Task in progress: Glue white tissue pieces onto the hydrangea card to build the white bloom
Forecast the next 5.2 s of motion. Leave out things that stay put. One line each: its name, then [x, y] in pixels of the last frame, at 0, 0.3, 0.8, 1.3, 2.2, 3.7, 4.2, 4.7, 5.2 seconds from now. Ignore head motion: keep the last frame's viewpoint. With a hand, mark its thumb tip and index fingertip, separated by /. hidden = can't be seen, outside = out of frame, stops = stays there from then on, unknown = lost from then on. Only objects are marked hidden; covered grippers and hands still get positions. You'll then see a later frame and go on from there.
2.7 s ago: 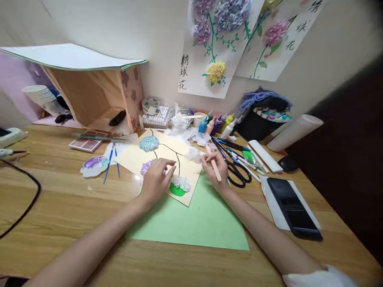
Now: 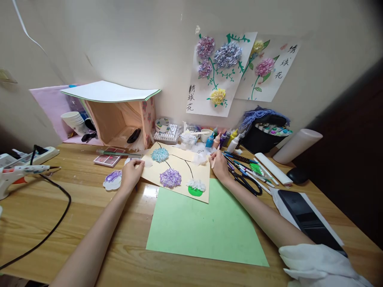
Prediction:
wooden craft stick: [215, 157] [224, 164] [229, 195] [222, 199] [223, 186] [231, 163] [235, 165] [241, 174] [226, 199]
white tissue piece: [137, 163] [140, 165] [199, 185] [201, 184] [201, 182] hidden hidden hidden hidden
white tissue piece: hidden hidden hidden hidden hidden hidden [219, 167] [220, 171] [207, 194]
left hand: [144, 162]/[144, 163] [147, 159]/[146, 160] [196, 187]/[195, 191] [196, 185]/[195, 187] [192, 186]/[190, 192] [191, 185]/[190, 192] [191, 185]/[190, 192] [194, 187]/[193, 193] [205, 195]/[202, 198]
right hand: [211, 158]/[212, 158] [218, 163]/[218, 161] [232, 193]/[221, 196] [216, 193]/[212, 201] [218, 175]/[213, 190] [220, 157]/[225, 158] [224, 164]/[228, 164] [224, 171]/[230, 171] [213, 198]/[216, 198]

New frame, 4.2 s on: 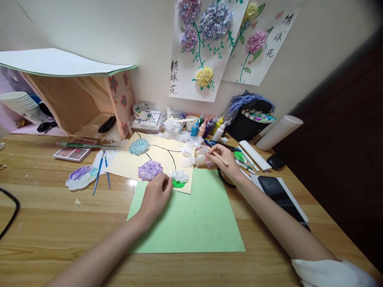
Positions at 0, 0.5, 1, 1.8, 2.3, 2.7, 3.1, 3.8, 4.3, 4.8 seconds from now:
wooden craft stick: [218, 155] [224, 165] [207, 192] [208, 194] [204, 184] [197, 163] [215, 161] [210, 168] [193, 185] [195, 195]
white tissue piece: [202, 158] [202, 162] [188, 187] [184, 179] [183, 177] [181, 176] hidden hidden hidden hidden
white tissue piece: hidden hidden hidden hidden hidden hidden [201, 164] [198, 161] [177, 183] [177, 180]
left hand: [171, 179]/[170, 187] [174, 182]/[173, 188] [185, 189]/[183, 192] [180, 180]/[178, 183] [173, 185]/[169, 193] [173, 185]/[169, 192] [172, 185]/[169, 193] [171, 184]/[169, 194] [174, 184]/[175, 188] [173, 180]/[170, 181]
right hand: [206, 155]/[211, 155] [206, 162]/[212, 163] [194, 191]/[197, 191] [198, 188]/[197, 197] [195, 176]/[197, 190] [184, 161]/[191, 175] [205, 158]/[206, 160] [202, 161]/[203, 163] [181, 184]/[184, 183] [182, 188]/[181, 195]

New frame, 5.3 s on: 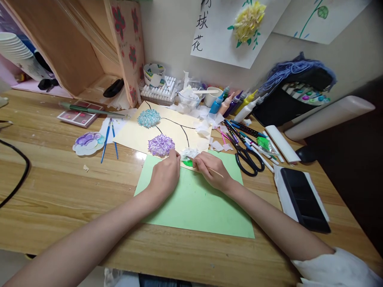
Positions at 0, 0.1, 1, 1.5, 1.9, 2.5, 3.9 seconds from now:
wooden craft stick: [207, 167] [208, 164] [228, 148] [215, 147] [212, 151] [217, 151] [196, 136]
white tissue piece: hidden hidden hidden hidden [203, 141] [192, 152] [180, 153]
left hand: [179, 159]/[177, 159] [179, 159]/[177, 159] [178, 160]/[176, 161] [178, 170]/[180, 160] [180, 165]/[179, 169] [185, 154]/[183, 145] [177, 150]/[177, 155]
right hand: [197, 160]/[196, 170] [197, 155]/[197, 167] [215, 147]/[218, 144] [211, 145]/[208, 147] [209, 145]/[206, 148] [200, 153]/[203, 151] [183, 129]/[190, 152]

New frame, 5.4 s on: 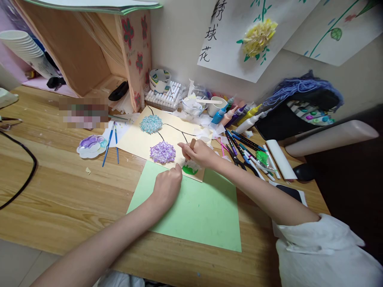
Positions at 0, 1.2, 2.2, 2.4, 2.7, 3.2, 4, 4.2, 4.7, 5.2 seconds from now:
wooden craft stick: [191, 149] [216, 140] [205, 170] [218, 181] [212, 181] [212, 179] [208, 159] [207, 162] [206, 147] [223, 153]
white tissue piece: hidden [204, 135] [190, 162] [191, 164] [192, 163] [191, 162] [191, 159] [191, 158] [192, 159] hidden
left hand: [174, 173]/[176, 174] [175, 165]/[174, 167] [186, 168]/[184, 171] [186, 166]/[184, 169] [185, 166]/[184, 168] [185, 166]/[183, 169] [182, 167]/[180, 168] stops
right hand: [177, 144]/[191, 161] [209, 139]/[210, 137] [196, 168]/[197, 167] [207, 171]/[201, 177] [204, 174]/[202, 184] [201, 170]/[201, 181] [201, 148]/[201, 167] [200, 152]/[201, 170] [196, 140]/[202, 160] [213, 153]/[214, 149]

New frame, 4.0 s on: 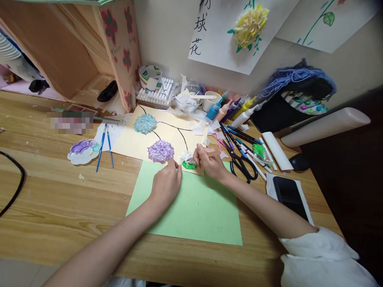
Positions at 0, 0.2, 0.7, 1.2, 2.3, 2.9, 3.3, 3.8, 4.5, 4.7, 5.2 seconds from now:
wooden craft stick: [205, 157] [204, 160] [202, 145] [220, 149] [208, 171] [208, 171] [204, 168] [205, 153] [221, 157] [222, 159] [243, 154]
white tissue piece: hidden hidden hidden [207, 139] [189, 165] [188, 161] [187, 159] [187, 158] hidden hidden hidden
left hand: [179, 166]/[177, 167] [179, 167]/[176, 169] [179, 167]/[176, 169] [178, 166]/[176, 169] [187, 167]/[185, 170] [183, 163]/[181, 167] [182, 164]/[180, 165] [179, 165]/[177, 167] [181, 166]/[179, 168] [180, 166]/[179, 170] [181, 168]/[179, 174]
right hand: [197, 146]/[198, 165] [196, 151]/[198, 168] [191, 138]/[199, 158] [209, 150]/[211, 146] [193, 169]/[195, 165] [197, 164]/[195, 177] [195, 160]/[194, 173] [197, 142]/[195, 161] [212, 158]/[213, 155] [217, 156]/[214, 157] [224, 150]/[227, 150]

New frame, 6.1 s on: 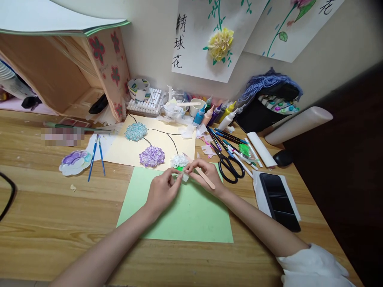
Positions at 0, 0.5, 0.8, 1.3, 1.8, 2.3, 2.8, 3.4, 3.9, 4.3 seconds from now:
wooden craft stick: [203, 175] [207, 175] [205, 173] [205, 171] [209, 178] [202, 173] [191, 149] [199, 155] [200, 156] [197, 157]
white tissue piece: [186, 175] [187, 175] [186, 175] [186, 168] [184, 162] [181, 163] [178, 161] hidden hidden hidden
left hand: [181, 176]/[181, 175] [180, 179]/[180, 181] [181, 177]/[181, 179] [182, 167]/[182, 169] [180, 166]/[180, 167] [180, 174]/[176, 174] [178, 180]/[176, 179] [178, 180]/[175, 180] [178, 179]/[176, 179] [178, 178]/[175, 183]
right hand: [187, 172]/[190, 172] [200, 167]/[193, 178] [197, 167]/[190, 175] [197, 164]/[190, 173] [205, 172]/[196, 181] [194, 168]/[190, 177] [182, 142]/[186, 160] [188, 148]/[190, 166] stops

